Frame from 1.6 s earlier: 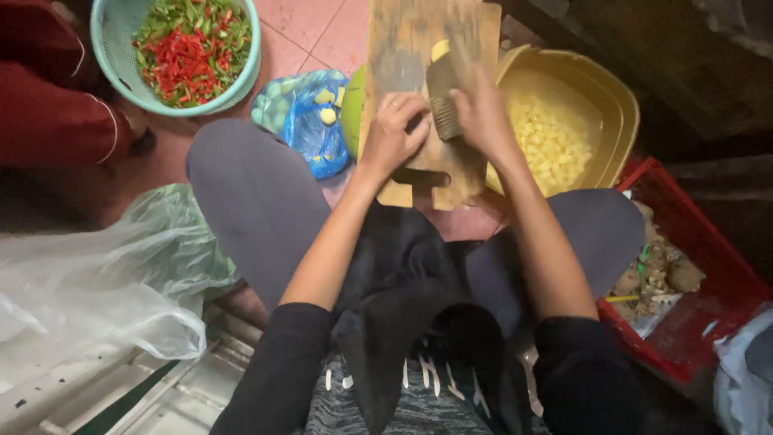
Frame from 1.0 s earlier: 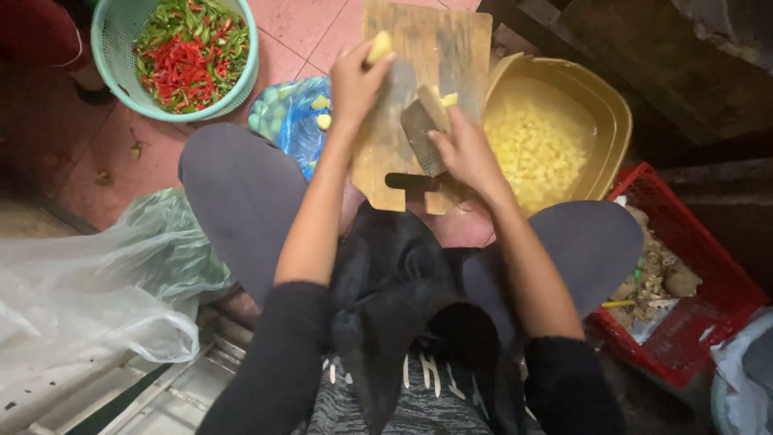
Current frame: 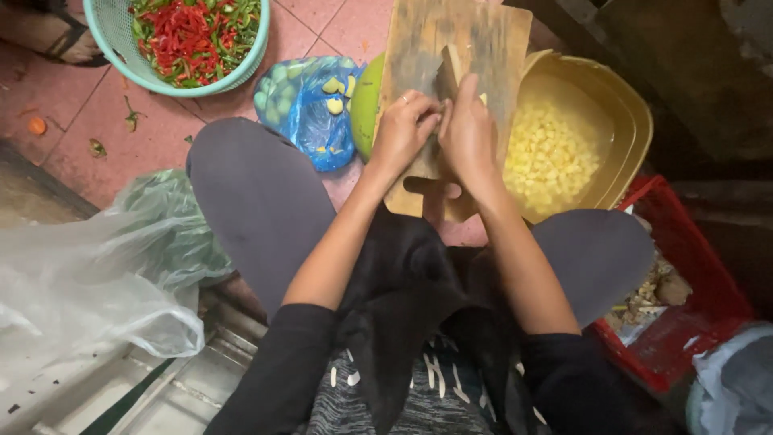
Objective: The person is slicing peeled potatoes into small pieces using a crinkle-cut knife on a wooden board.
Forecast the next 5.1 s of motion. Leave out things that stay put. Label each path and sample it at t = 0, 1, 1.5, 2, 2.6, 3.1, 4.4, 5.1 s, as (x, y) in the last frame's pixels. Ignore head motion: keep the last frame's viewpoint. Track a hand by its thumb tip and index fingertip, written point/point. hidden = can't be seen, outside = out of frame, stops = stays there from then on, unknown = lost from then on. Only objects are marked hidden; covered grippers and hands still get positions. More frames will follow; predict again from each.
crinkle-cut knife with wooden handle: (451, 75) (506, 91) (447, 69) (435, 86) (440, 80) (450, 91) (691, 135) (755, 148)
peeled potato half: (439, 118) (439, 118) (434, 124) hidden hidden (435, 131) (471, 104) hidden
cut potato pieces: (482, 99) (482, 99) (482, 99) (482, 99) hidden hidden (500, 111) hidden
left hand: (435, 117)/(435, 109) (439, 136)/(439, 102) (435, 133)/(437, 112) (434, 132)/(434, 126) (433, 133)/(435, 126) (434, 137)/(433, 124) (465, 136)/(470, 79) outside
right hand: (447, 99)/(463, 88) (511, 95)/(526, 85) (452, 92)/(466, 77) (446, 110)/(456, 96) (444, 103)/(459, 84) (453, 105)/(472, 93) (693, 135)/(706, 124) (757, 154)/outside

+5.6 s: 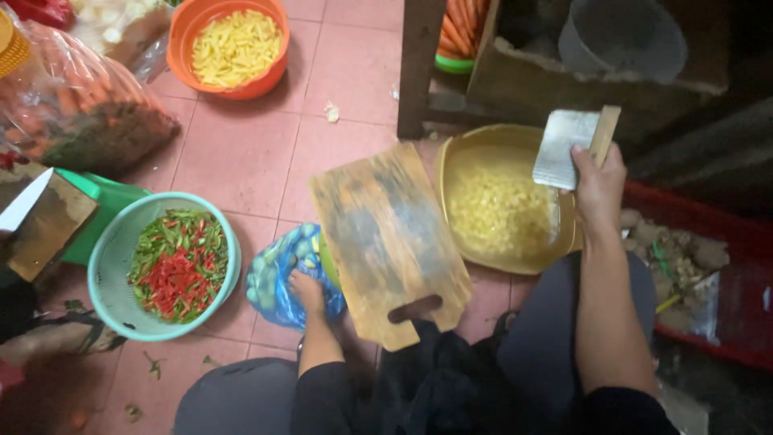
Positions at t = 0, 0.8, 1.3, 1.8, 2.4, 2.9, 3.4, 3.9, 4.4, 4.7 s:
crinkle-cut knife with wooden handle: (575, 146) (564, 138) (493, 150) (409, 189) (364, 206) (326, 216) (355, 201) (352, 223) (343, 220) (372, 200)
small peeled potato: hidden (264, 257) (326, 229) (376, 223) (359, 239) (360, 240) (360, 242) (356, 246) stops
left hand: (312, 272)/(301, 266) (268, 246)/(263, 249) (320, 240)/(318, 215) (343, 242)/(342, 241) (354, 249)/(350, 247) (350, 252)/(347, 248) (364, 253)/(355, 243) (354, 258)/(351, 254) (349, 253)/(347, 250) (345, 260)/(340, 240)
right hand: (576, 144)/(580, 140) (560, 139)/(567, 134) (499, 153)/(505, 141) (409, 194)/(418, 176) (368, 211)/(374, 191) (349, 232)/(345, 214) (358, 211)/(359, 183) (361, 230)/(361, 210) (354, 235)/(351, 215) (374, 205)/(378, 182)

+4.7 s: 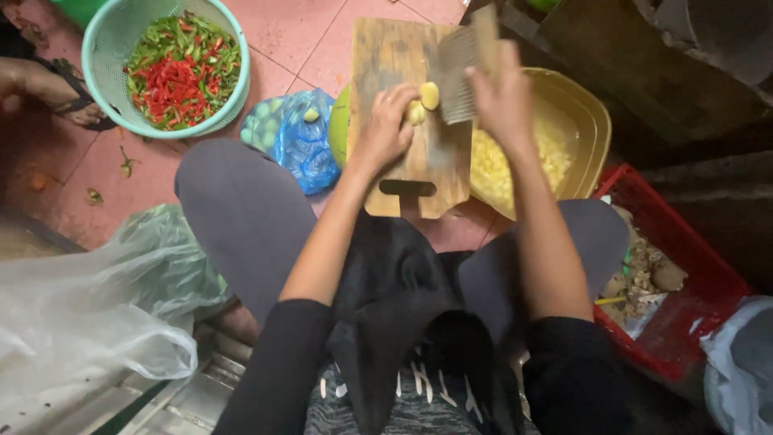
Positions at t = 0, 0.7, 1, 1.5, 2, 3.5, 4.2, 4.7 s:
crinkle-cut knife with wooden handle: (467, 68) (424, 87) (412, 87) (581, 109) (603, 88) (479, 70) (404, 85) (521, 100)
small peeled potato: (415, 112) (413, 124) (410, 124) (532, 128) hidden hidden hidden hidden
peeled potato slice: (429, 95) (429, 95) (429, 95) (429, 95) (420, 98) (417, 115) (466, 124) (500, 130)
left hand: (406, 120)/(415, 96) (411, 131)/(410, 117) (407, 132)/(407, 117) (522, 134)/(528, 116) (414, 107)/(411, 89) (415, 126)/(422, 106) (414, 125)/(414, 115) (495, 142)/(503, 123)
right hand: (467, 74)/(482, 52) (430, 102)/(441, 79) (417, 114)/(426, 97) (574, 121)/(594, 105) (602, 95)/(639, 73) (477, 73)/(491, 56) (419, 104)/(424, 90) (517, 109)/(533, 95)

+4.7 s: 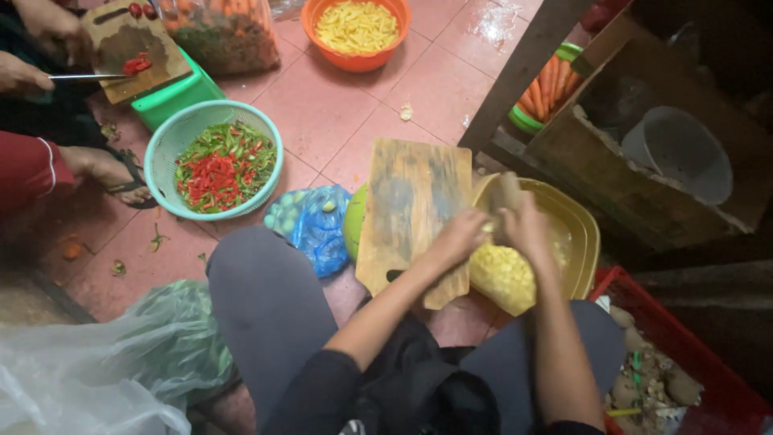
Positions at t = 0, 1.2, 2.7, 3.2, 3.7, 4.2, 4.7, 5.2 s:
crinkle-cut knife with wooden handle: (506, 201) (568, 205) (552, 205) (562, 203) (564, 202) (487, 185) (414, 163) (405, 166)
blue plastic bag of potatoes: (309, 227) (305, 207) (303, 220) (295, 206) stops
round peeled potato: hidden hidden hidden (332, 146) (413, 179) (405, 197) (404, 191) hidden
left hand: (484, 236)/(491, 220) (302, 176)/(289, 150) (311, 178)/(294, 193) (333, 123)/(345, 133) (399, 170)/(423, 171) (412, 209)/(399, 188) (406, 199)/(404, 194) (406, 199)/(405, 193)
right hand: (503, 209)/(517, 197) (572, 217)/(583, 205) (553, 207)/(570, 196) (561, 205)/(577, 199) (564, 205)/(582, 194) (488, 189)/(499, 175) (419, 177)/(427, 156) (413, 185)/(419, 166)

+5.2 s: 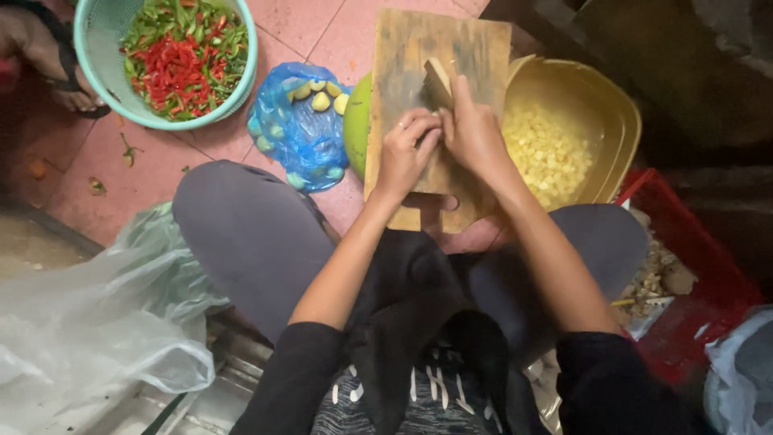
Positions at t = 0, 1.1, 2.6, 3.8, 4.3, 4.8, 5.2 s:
crinkle-cut knife with wooden handle: (437, 82) (445, 77) (525, 109) (498, 110) (477, 118) (422, 107) (455, 131)
round peeled potato: hidden (436, 115) (428, 141) (427, 139) (433, 141) (442, 155) (449, 164)
left hand: (439, 128)/(438, 120) (436, 129)/(436, 122) (426, 153)/(424, 130) (426, 151)/(425, 132) (420, 148)/(422, 133) (424, 155)/(425, 141) (451, 172)/(456, 146)
right hand: (446, 107)/(456, 82) (451, 102)/(460, 79) (526, 109)/(537, 90) (501, 114)/(509, 96) (480, 128)/(494, 103) (432, 135)/(439, 121) (461, 152)/(468, 128)

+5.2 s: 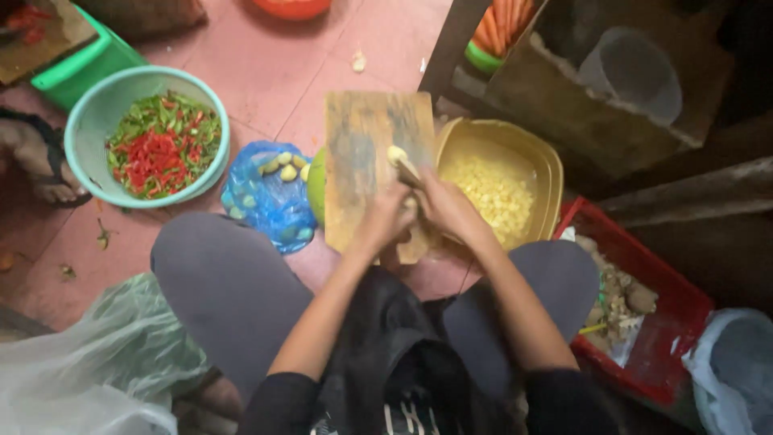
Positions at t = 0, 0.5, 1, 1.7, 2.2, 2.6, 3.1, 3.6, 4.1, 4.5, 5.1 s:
crinkle-cut knife with wooden handle: (409, 174) (561, 159) (477, 142) (391, 137) (448, 132) (433, 144) (391, 132) (497, 138) (577, 147) (564, 147) (564, 143)
peeled potato half: (396, 155) (393, 133) (392, 173) (389, 173) (386, 174) (391, 172) (431, 171) (466, 169) hidden hidden hidden
left hand: (412, 209)/(413, 187) (406, 156)/(409, 139) (396, 180)/(393, 156) (389, 175)/(389, 167) (400, 185)/(387, 161) (391, 183)/(386, 158) (394, 177)/(394, 164) (466, 177)/(469, 155) (281, 151)/(276, 155) (309, 186)/(308, 177) (284, 155)/(280, 158)
right hand: (417, 190)/(420, 171) (562, 159)/(577, 151) (477, 146)/(490, 125) (397, 160)/(403, 143) (448, 136)/(454, 126) (439, 146)/(444, 125) (401, 156)/(407, 142) (495, 148)/(510, 128) (582, 157)/(600, 138) (568, 152)/(580, 138) (563, 144)/(579, 133)

